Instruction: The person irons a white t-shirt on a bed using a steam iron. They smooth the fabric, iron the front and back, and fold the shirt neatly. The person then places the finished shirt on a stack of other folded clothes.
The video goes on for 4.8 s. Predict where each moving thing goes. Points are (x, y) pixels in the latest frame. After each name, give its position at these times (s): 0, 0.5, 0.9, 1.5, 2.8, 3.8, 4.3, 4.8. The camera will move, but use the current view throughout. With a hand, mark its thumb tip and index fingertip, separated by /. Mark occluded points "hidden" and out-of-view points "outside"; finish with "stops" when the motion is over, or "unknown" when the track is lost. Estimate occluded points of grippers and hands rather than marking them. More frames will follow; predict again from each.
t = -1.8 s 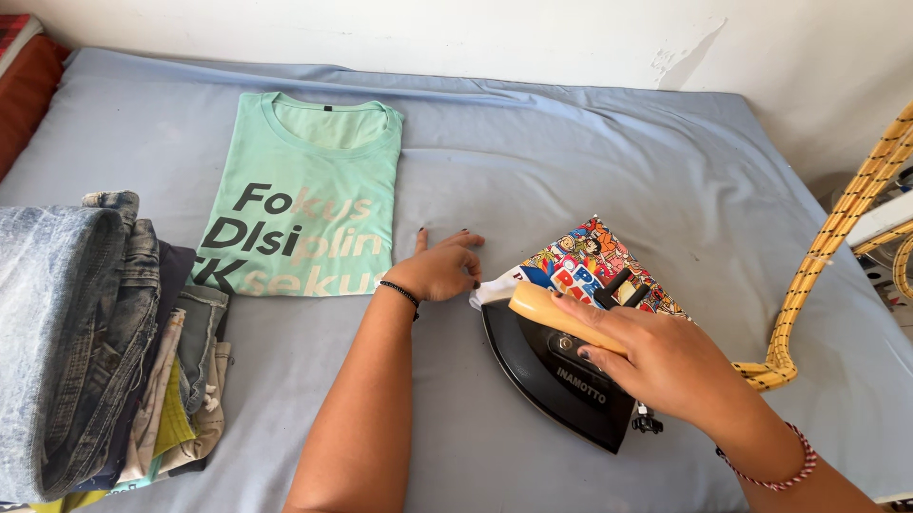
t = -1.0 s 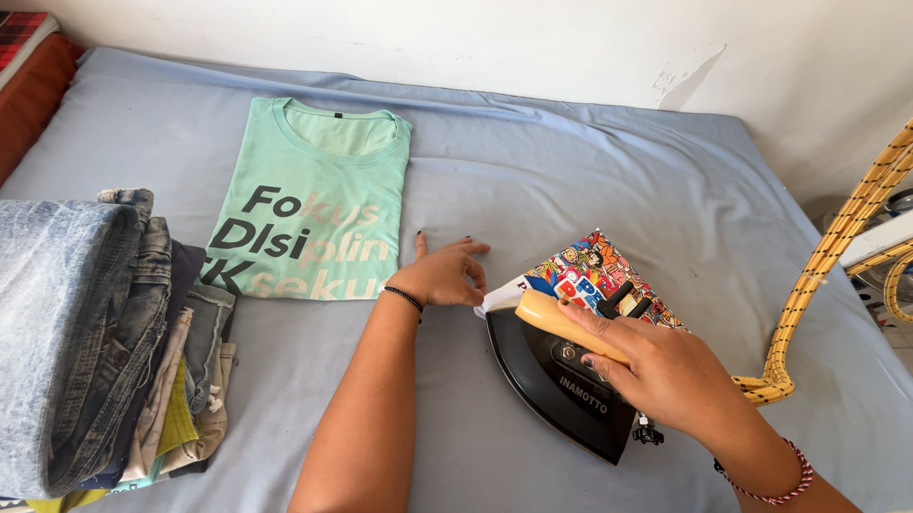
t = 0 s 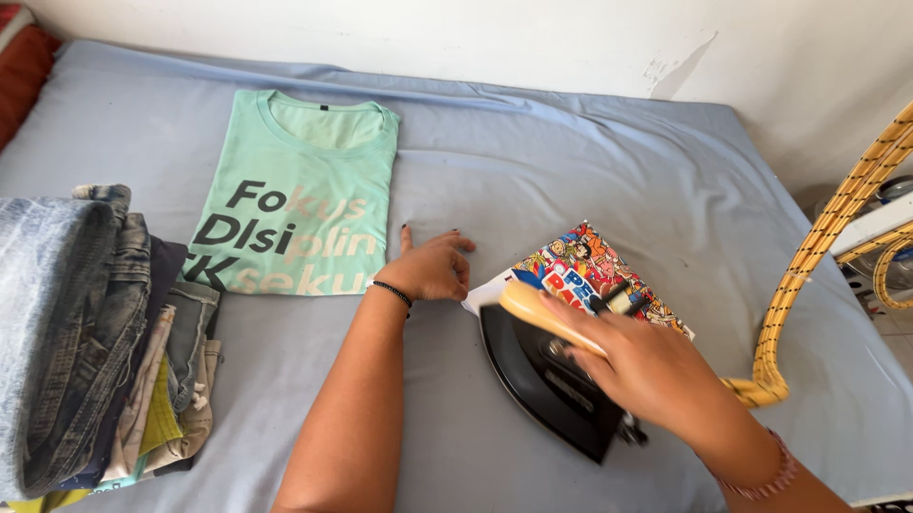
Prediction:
black steam iron with wooden handle: (559, 363) (597, 402) (619, 416) (679, 427) (709, 418) (852, 414) stops
white t-shirt with colorful print: (571, 289) (584, 324) (584, 324) (584, 324) (584, 324) (572, 333) (517, 220) (556, 310)
left hand: (458, 299)/(458, 299) (514, 281)/(525, 249) (518, 297)/(534, 269) (514, 299)/(511, 254) (506, 294)/(505, 258) (529, 325)/(499, 295) (574, 200)/(570, 161) (584, 346)/(586, 294)
right hand: (576, 357)/(546, 289) (610, 398)/(593, 330) (629, 418)/(609, 339) (701, 429)/(692, 360) (720, 420)/(707, 355) (619, 380)/(626, 333) (704, 342)/(706, 328) (725, 339)/(739, 314)

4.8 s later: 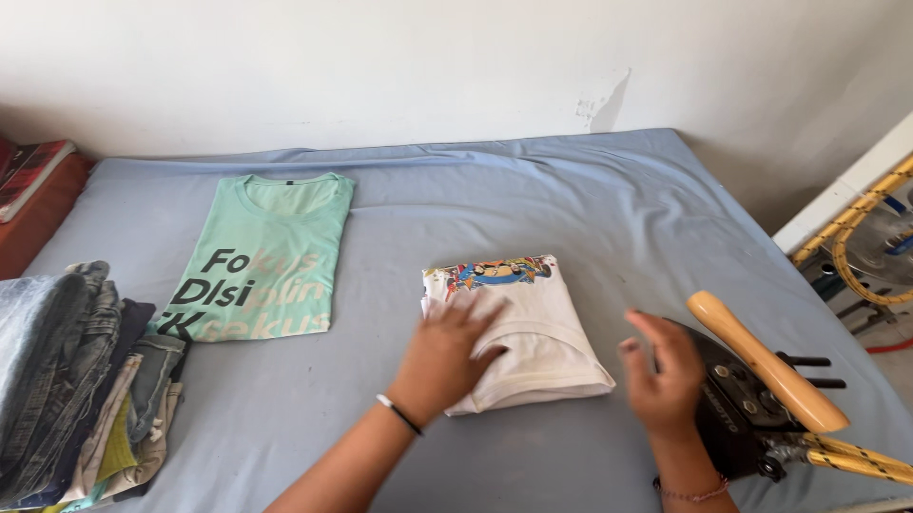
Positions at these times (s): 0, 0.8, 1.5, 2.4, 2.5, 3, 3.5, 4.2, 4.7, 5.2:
black steam iron with wooden handle: (742, 388) (730, 392) (556, 332) (544, 325) (539, 320) (511, 337) (482, 341) (504, 363) (595, 338) (573, 321)
white t-shirt with colorful print: (514, 335) (447, 327) stops
left hand: (505, 359)/(503, 312) (507, 429)/(523, 369) (503, 426)/(515, 368) (497, 435)/(497, 370) (497, 436)/(495, 372) (495, 429)/(489, 369) (484, 442)/(485, 390) (491, 447)/(469, 405) (486, 450)/(468, 394) (484, 454)/(465, 400)
right hand: (628, 338)/(632, 312) (756, 385)/(768, 344) (586, 318)/(578, 272) (575, 312)/(571, 266) (568, 308)/(560, 260) (543, 326)/(532, 278) (514, 328)/(493, 281) (538, 351)/(519, 297) (624, 329)/(623, 279) (599, 305)/(596, 261)

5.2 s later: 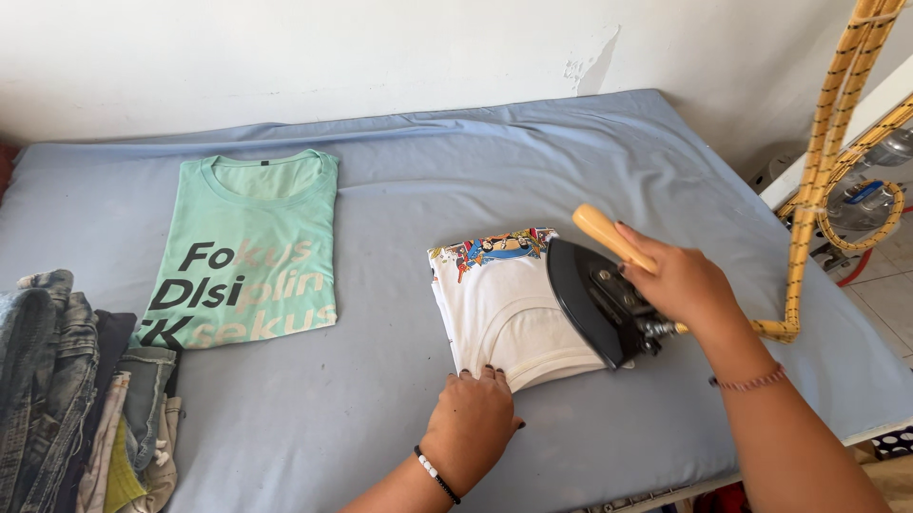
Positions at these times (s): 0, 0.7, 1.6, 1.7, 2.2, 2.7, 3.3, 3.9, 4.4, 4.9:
black steam iron with wooden handle: (603, 289) (612, 322) (577, 308) (574, 320) (549, 301) (543, 310) (506, 283) (576, 333) (659, 302) (666, 287)
white t-shirt with colorful print: (511, 306) (511, 306) (511, 306) (511, 306) (511, 306) (511, 306) (469, 322) (497, 303) (532, 308) (524, 304)
left hand: (517, 428)/(490, 376) (521, 429)/(492, 376) (520, 417)/(494, 366) (519, 418)/(492, 369) (519, 418)/(499, 362) (432, 219)/(413, 217) (439, 237)/(433, 239) (437, 240)/(430, 242) (486, 271)/(491, 227) (523, 312)/(531, 276)
right hand: (625, 271)/(619, 226) (638, 312)/(632, 262) (602, 292)/(595, 244) (605, 312)/(587, 263) (572, 281)/(563, 235) (574, 308)/(561, 260) (528, 268)/(513, 224) (592, 324)/(583, 270) (679, 282)/(683, 242) (558, 373)/(541, 329)

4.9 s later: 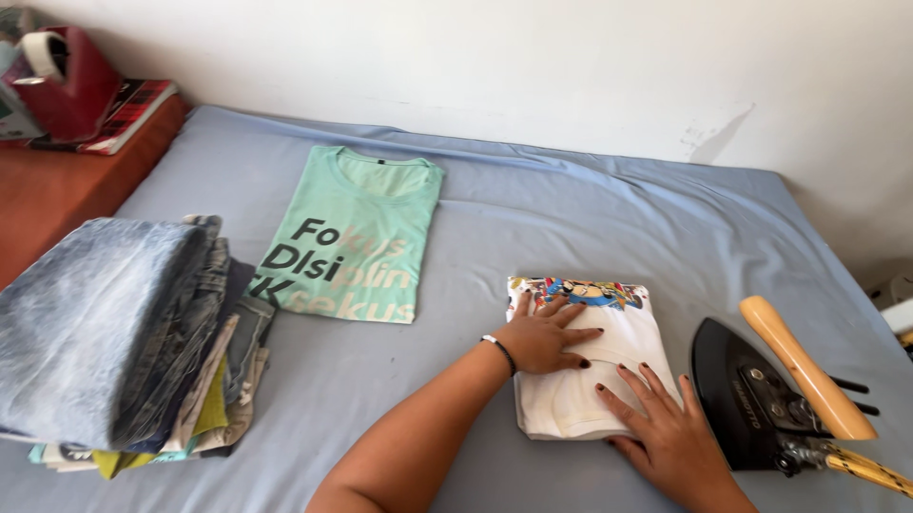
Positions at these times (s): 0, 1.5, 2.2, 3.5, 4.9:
white t-shirt with colorful print: (588, 359) (589, 367) (640, 381) (366, 229) hidden
left hand: (584, 367)/(599, 332) (576, 401)/(514, 403) (550, 413)/(553, 367) (315, 249)/(308, 233) unknown
right hand: (611, 441)/(602, 391) (656, 354)/(665, 341) (692, 343)/(680, 306) (409, 278)/(406, 245) outside

